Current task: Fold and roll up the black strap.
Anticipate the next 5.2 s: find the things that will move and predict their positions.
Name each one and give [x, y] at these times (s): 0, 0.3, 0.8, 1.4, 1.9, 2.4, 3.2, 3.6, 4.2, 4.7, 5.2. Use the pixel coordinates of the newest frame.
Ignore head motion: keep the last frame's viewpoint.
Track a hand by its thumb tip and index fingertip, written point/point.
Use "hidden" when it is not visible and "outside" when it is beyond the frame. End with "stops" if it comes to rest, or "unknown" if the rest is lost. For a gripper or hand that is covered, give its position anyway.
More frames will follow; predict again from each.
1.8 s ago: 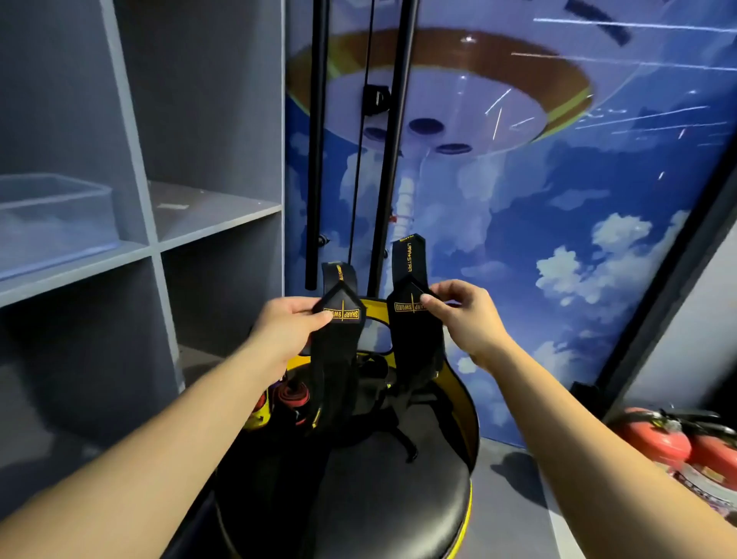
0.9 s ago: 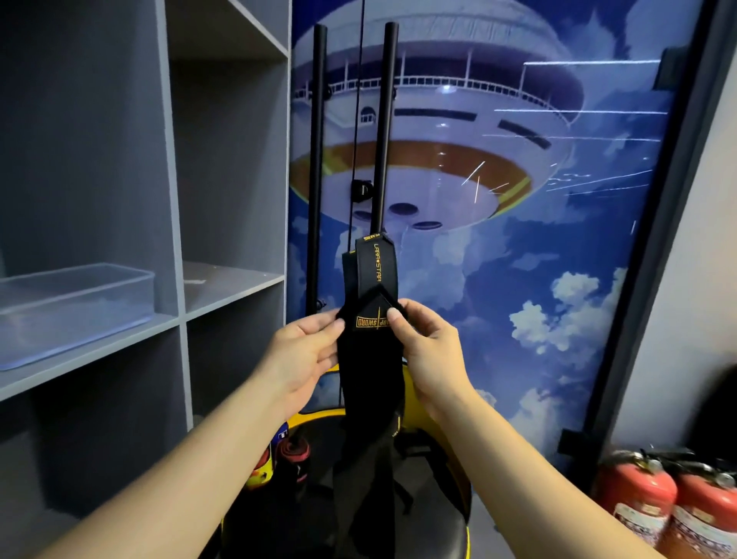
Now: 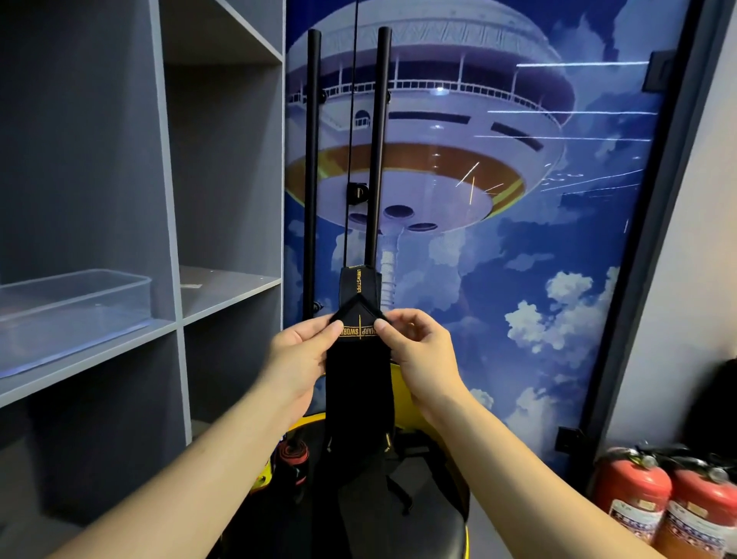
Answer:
black wrist strap pair with gold lettering: [359, 386] [357, 387] [361, 389] [356, 391] [357, 397] [352, 403] [351, 441] [357, 507] [352, 492] [343, 466] [349, 498]
left hand: [341, 328]/[342, 315] [342, 323]/[340, 314] [349, 331]/[346, 314] [359, 329]/[350, 306] [333, 321]/[335, 313] [347, 323]/[347, 326] [342, 343]/[342, 347] [340, 409]/[336, 418] [328, 421]/[324, 424] [323, 415]/[323, 409] [324, 435]/[330, 429]
right hand: [376, 322]/[380, 319] [377, 321]/[382, 321] [378, 316]/[388, 315] [363, 320]/[357, 320] [372, 326]/[365, 321] [381, 330]/[375, 319] [393, 348]/[384, 343] [375, 410]/[373, 407] [356, 417]/[360, 419] [354, 419]/[349, 409] [361, 436]/[355, 426]

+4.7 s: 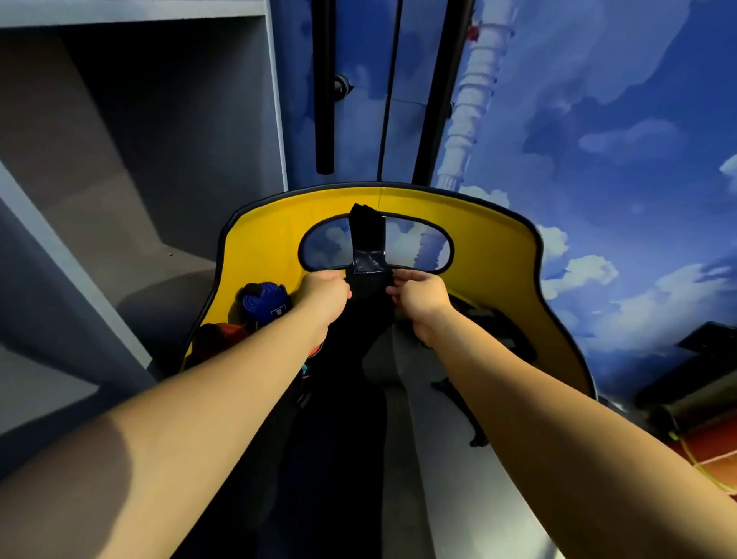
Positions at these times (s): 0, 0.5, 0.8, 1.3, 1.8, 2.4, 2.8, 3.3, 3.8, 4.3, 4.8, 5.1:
black wrist strap pair with gold lettering: [378, 363] [390, 435] [386, 493] [376, 459] [377, 478] [380, 475] [381, 465] [380, 464] [380, 454] [381, 439] stops
left hand: [348, 283]/[347, 272] [348, 329]/[360, 318] [340, 466]/[353, 451] outside/[334, 527] outside outside outside outside outside [364, 547]/[351, 549] outside/[362, 532] [360, 538]/[364, 504]
right hand: [400, 293]/[391, 276] [416, 337]/[406, 314] [425, 456]/[416, 426] outside/[402, 541] outside outside outside outside outside/[399, 553] outside/[402, 529] outside/[401, 541] [399, 545]/[406, 529]

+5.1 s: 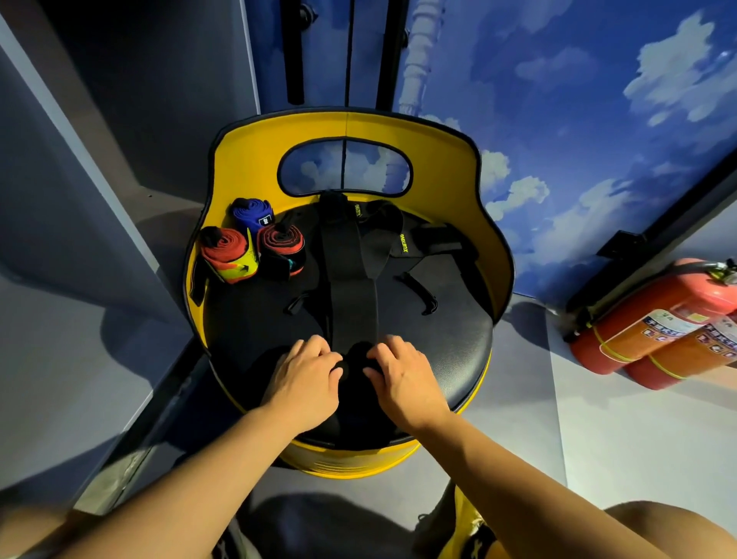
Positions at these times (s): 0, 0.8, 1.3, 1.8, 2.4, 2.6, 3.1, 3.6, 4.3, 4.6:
left hand: [340, 363]/[342, 348] [333, 375]/[337, 345] [333, 375]/[328, 342] [337, 368]/[339, 338] [333, 344]/[324, 323] [334, 360]/[327, 333] [335, 355]/[331, 337] [335, 349]/[323, 332] [333, 345]/[325, 340] [344, 354]/[327, 338]
right hand: [368, 366]/[373, 360] [369, 375]/[366, 349] [373, 380]/[369, 353] [369, 372]/[366, 341] [369, 341]/[371, 326] [369, 355]/[372, 336] [367, 348]/[370, 337] [358, 359]/[371, 333] [358, 347]/[371, 335] [358, 338]/[369, 341]

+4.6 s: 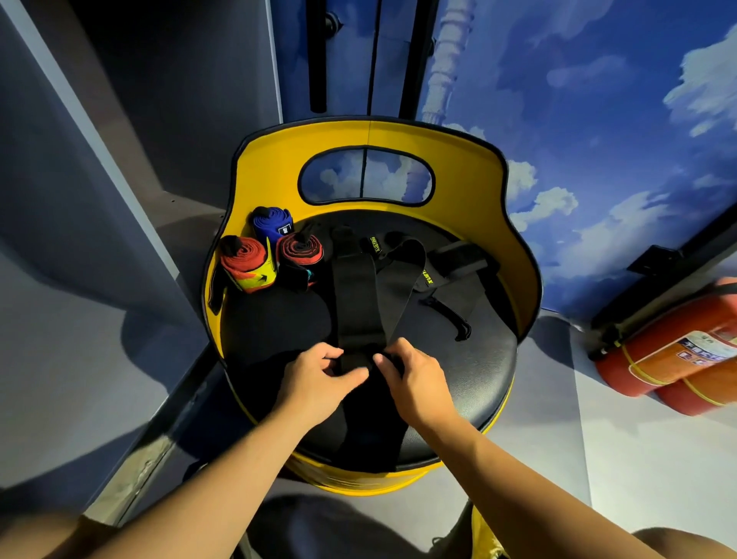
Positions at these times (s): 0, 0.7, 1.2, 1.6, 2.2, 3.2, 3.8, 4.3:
black wrist strap pair with gold lettering: [359, 323] [361, 309] [358, 299] [364, 301] [360, 344] [360, 338] [360, 354] [357, 329]
left hand: [362, 371]/[345, 353] [349, 334]/[334, 330] [345, 329]/[334, 314] [350, 322]/[337, 304] [346, 382]/[334, 367] [352, 361]/[336, 351] [351, 401]/[337, 375] [341, 327]/[331, 333]
right hand: [377, 354]/[388, 357] [381, 343]/[390, 330] [381, 327]/[382, 316] [384, 314]/[390, 308] [382, 381]/[389, 362] [375, 383]/[386, 348] [381, 397]/[388, 365] [379, 326]/[389, 342]

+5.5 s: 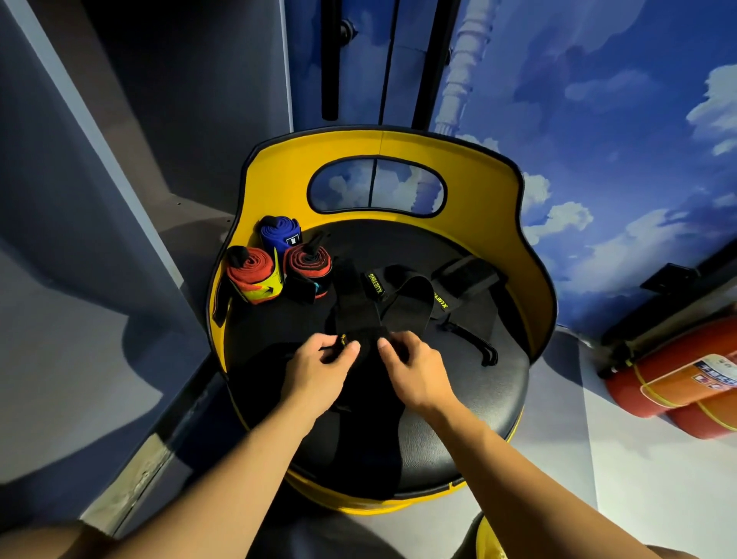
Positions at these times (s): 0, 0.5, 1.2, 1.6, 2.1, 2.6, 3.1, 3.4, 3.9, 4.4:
black wrist strap pair with gold lettering: [364, 343] [361, 343] [362, 326] [381, 322] [400, 300] [400, 294] [402, 287] [418, 310] [412, 298] [383, 276]
left hand: [355, 345]/[343, 342] [351, 361]/[352, 365] [360, 312]/[353, 319] [370, 315]/[367, 313] [383, 307]/[375, 274] [378, 309]/[374, 265] [382, 307]/[379, 267] [396, 334]/[395, 285] [387, 314]/[386, 272] [363, 275]/[363, 253]
right hand: [380, 342]/[386, 339] [378, 361]/[380, 343] [377, 304]/[384, 332] [400, 311]/[393, 316] [425, 305]/[418, 283] [425, 312]/[418, 277] [426, 287]/[430, 254] [452, 240]/[468, 207] [459, 233]/[455, 224] [418, 294]/[405, 280]

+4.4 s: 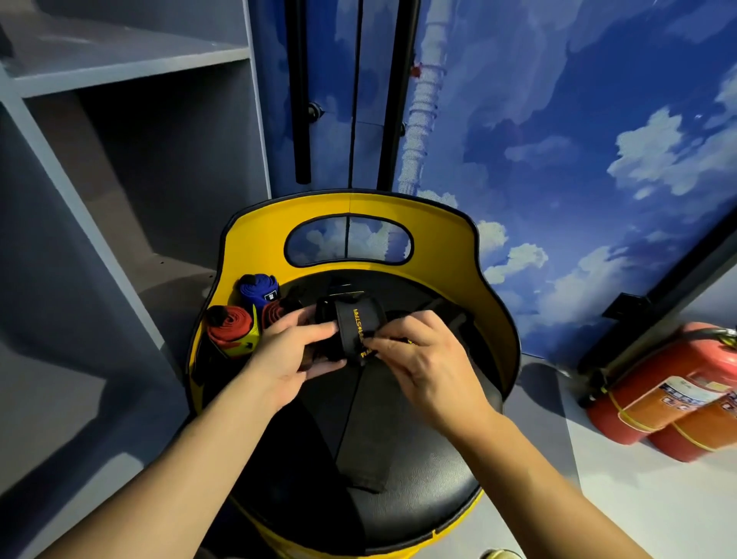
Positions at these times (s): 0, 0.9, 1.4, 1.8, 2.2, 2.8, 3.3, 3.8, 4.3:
black wrist strap pair with gold lettering: [351, 328] [367, 328] [365, 326] [365, 319] [394, 331] [372, 333] [383, 357] [354, 339] [352, 327]
left hand: [334, 329]/[334, 308] [344, 324]/[349, 318] [367, 350]/[355, 322] [368, 355]/[343, 289] [376, 360]/[353, 276] [359, 336]/[365, 314] [370, 370]/[368, 328] [343, 340]/[337, 312] [339, 319]/[345, 316]
right hand: [382, 344]/[369, 333] [378, 341]/[392, 322] [377, 350]/[390, 326] [404, 296]/[392, 311] [401, 320]/[390, 322] [384, 333]/[390, 302] [415, 291]/[412, 281] [384, 352]/[369, 340] [368, 357]/[364, 326]

